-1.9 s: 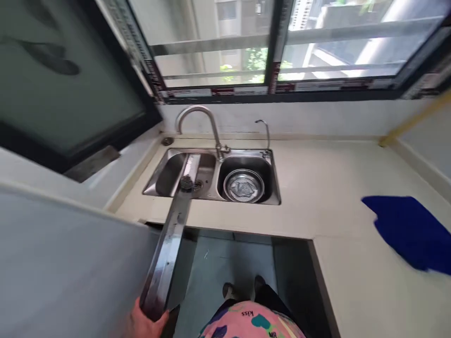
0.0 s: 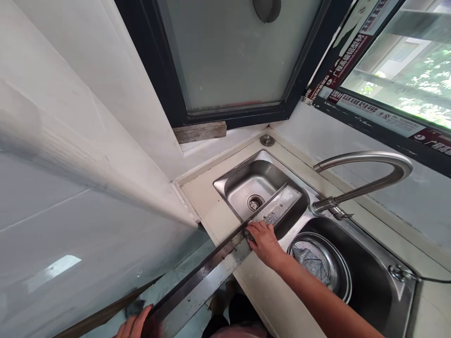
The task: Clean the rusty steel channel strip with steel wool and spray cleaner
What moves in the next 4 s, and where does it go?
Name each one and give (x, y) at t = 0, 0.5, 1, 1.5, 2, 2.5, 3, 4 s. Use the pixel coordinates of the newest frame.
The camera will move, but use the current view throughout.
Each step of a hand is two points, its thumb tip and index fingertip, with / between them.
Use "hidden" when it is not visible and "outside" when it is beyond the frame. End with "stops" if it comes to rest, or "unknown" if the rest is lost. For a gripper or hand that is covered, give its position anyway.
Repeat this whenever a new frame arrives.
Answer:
long rusty steel channel strip: hidden hidden hidden (199, 282) (200, 284) (196, 287) (201, 286) (186, 302)
steel wool scrubber: (249, 235) (250, 238) (243, 237) (245, 234) (221, 255) (214, 267) (220, 267) (203, 276)
right hand: (254, 234)/(249, 225) (254, 238)/(251, 228) (250, 240)/(243, 229) (248, 239)/(242, 229) (229, 259)/(219, 249) (221, 269)/(212, 260) (226, 268)/(222, 261) (209, 280)/(200, 272)

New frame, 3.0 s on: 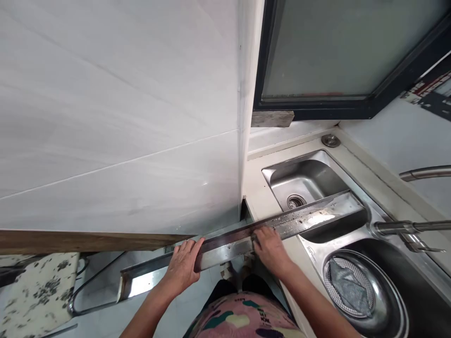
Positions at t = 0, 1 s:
long rusty steel channel strip: (236, 244) (224, 249)
steel wool scrubber: (254, 237) (238, 238)
right hand: (260, 239)/(257, 233) (244, 242)/(238, 233)

